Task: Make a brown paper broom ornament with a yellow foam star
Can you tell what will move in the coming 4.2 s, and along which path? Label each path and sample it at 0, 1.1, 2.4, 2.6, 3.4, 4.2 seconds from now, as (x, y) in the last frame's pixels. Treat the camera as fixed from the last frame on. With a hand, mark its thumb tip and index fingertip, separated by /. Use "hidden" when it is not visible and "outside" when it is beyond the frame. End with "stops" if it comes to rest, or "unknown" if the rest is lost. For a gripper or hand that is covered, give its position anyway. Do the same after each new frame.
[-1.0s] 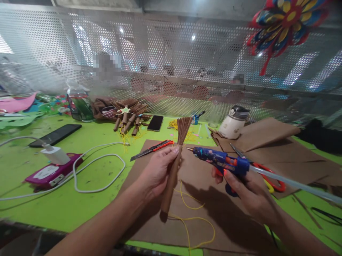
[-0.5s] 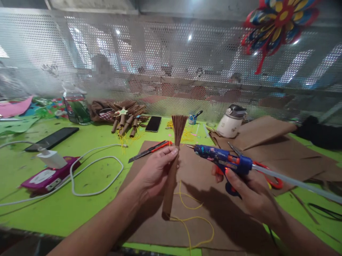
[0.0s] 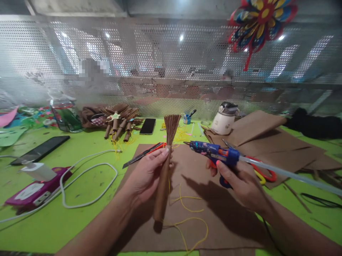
brown paper broom with yellow string: (166, 168) (164, 166) (166, 163) (166, 162) (173, 156) (198, 207)
blue hot glue gun: (217, 154) (205, 155) (211, 159) stops
left hand: (172, 153)/(174, 153) (166, 151)/(170, 149) (166, 149)/(170, 147) (166, 149)/(167, 147) (184, 166)/(185, 169) (224, 253)/(217, 234)
right hand: (217, 164)/(210, 169) (211, 160)/(205, 148) (195, 181)/(192, 185) (169, 194)/(170, 197) (176, 179)/(175, 189) (196, 234)/(184, 217)

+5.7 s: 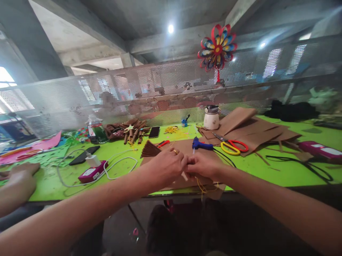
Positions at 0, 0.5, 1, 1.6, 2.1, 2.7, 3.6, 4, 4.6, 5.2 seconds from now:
brown paper broom with yellow string: (168, 161) (168, 178) (162, 163) (165, 95) (178, 95) (167, 153) (167, 156) (167, 156) (167, 156) (167, 154)
left hand: (180, 167)/(183, 165) (174, 184)/(174, 184) (167, 168)/(163, 170) (167, 99)/(163, 100) (186, 99)/(180, 102) (171, 155)/(168, 158) stops
right hand: (181, 171)/(188, 177) (190, 188)/(191, 189) (216, 144)/(217, 146) (189, 147)/(194, 148) (196, 147)/(197, 144) (212, 157)/(212, 157) (231, 195)/(222, 194) (222, 198)/(212, 195) (216, 189)/(212, 190) (205, 189)/(202, 188)

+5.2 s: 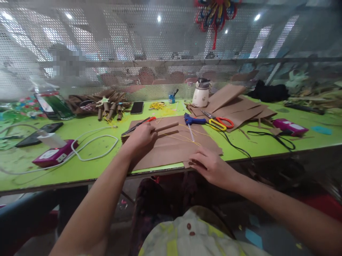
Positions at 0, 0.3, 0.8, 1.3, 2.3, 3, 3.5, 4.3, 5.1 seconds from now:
brown paper broom with yellow string: (151, 132) (150, 131) (149, 132) (166, 140) (156, 128) (135, 124) (134, 112) (151, 124) (153, 126)
large brown paper sheet: (170, 142) (170, 142) (170, 142) (170, 142) (165, 141) (164, 140) (155, 132) (169, 131) (169, 132)
left hand: (156, 133)/(154, 137) (157, 133)/(154, 137) (156, 133)/(154, 138) (170, 141)/(167, 142) (162, 132)/(158, 135) (138, 127)/(136, 130) (136, 117)/(135, 119) (157, 127)/(152, 128) (160, 127)/(157, 130)
right hand: (193, 164)/(190, 164) (188, 165)/(188, 168) (190, 163)/(188, 168) (191, 167)/(185, 170) (193, 153)/(193, 157) (173, 155)/(171, 156) (172, 135)/(172, 139) (172, 129)/(175, 129) (209, 138)/(205, 136)

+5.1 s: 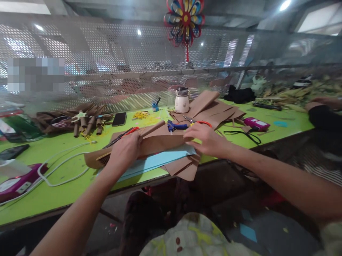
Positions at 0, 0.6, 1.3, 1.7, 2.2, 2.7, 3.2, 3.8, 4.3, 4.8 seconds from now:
brown paper broom with yellow string: (135, 139) (134, 135) (136, 139) (136, 139) (134, 137) (144, 134) (151, 144) (150, 142) (149, 145) (156, 148)
small brown paper rectangle: hidden hidden hidden hidden hidden hidden hidden (172, 146) (179, 159) (178, 162)
large brown paper sheet: (150, 144) (152, 140) (151, 143) (151, 144) (149, 137) (151, 134) (145, 137) (138, 139) (139, 142) (144, 143)
light blue paper sheets: (155, 161) (145, 161) (150, 160) (145, 158) (144, 154) (146, 149) (152, 152) (165, 162) stops
left hand: (142, 139)/(140, 142) (139, 136)/(137, 139) (140, 140)/(138, 141) (140, 141)/(139, 142) (140, 139)/(139, 140) (149, 137)/(148, 139) (156, 145)/(157, 147) (155, 144)/(154, 148) (156, 146)/(154, 152) (160, 152)/(158, 154)
right hand: (188, 144)/(185, 143) (189, 149)/(187, 152) (184, 154)/(177, 148) (185, 145)/(183, 150) (177, 135)/(179, 138) (175, 130)/(176, 131) (178, 137)/(177, 137) (192, 156)/(185, 158) (197, 170)/(189, 166) (194, 170)/(191, 163)

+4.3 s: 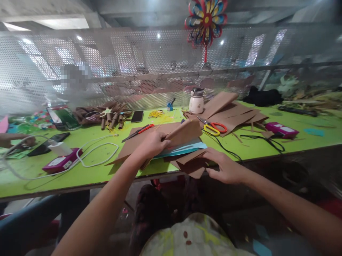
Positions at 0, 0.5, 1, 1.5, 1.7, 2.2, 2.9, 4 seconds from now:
brown paper broom with yellow string: (163, 140) (169, 144) (168, 145) (167, 148) (163, 133) (152, 118) (170, 158) (151, 148)
small brown paper rectangle: (190, 156) (189, 159) (188, 162) (210, 139) (219, 127) (219, 122) (193, 155) (206, 122)
large brown paper sheet: (155, 137) (159, 138) (158, 138) (159, 136) (161, 155) stops
left hand: (170, 142)/(167, 147) (172, 148)/(171, 150) (173, 149)/(171, 152) (176, 149)/(175, 153) (168, 137)/(170, 137) (153, 123)/(152, 126) (168, 161)/(171, 160) (153, 148)/(151, 151)
right hand: (208, 169)/(200, 164) (204, 168)/(202, 161) (199, 166)/(192, 166) (220, 144)/(215, 142) (227, 132)/(224, 132) (226, 125)/(225, 127) (192, 140)/(180, 151) (210, 121)/(207, 120)

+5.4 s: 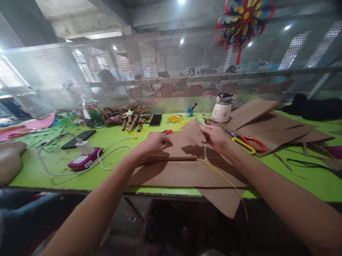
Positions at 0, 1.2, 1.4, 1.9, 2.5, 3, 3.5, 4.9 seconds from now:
small brown paper rectangle: (192, 134) (185, 134) (183, 136) (184, 143) (183, 146) (183, 150) (190, 141) (230, 123)
left hand: (170, 146)/(171, 148) (180, 127)/(182, 128) (179, 127)/(180, 129) (187, 132)/(185, 126) (189, 132)/(186, 137) (188, 130)/(184, 139) (188, 133)/(187, 131) (209, 181)/(207, 181)
right hand: (197, 127)/(198, 131) (195, 130)/(196, 132) (198, 129)/(202, 131) (200, 128)/(200, 133) (203, 127)/(204, 132) (201, 128)/(204, 135) (204, 128)/(204, 125) (235, 124)/(241, 125)

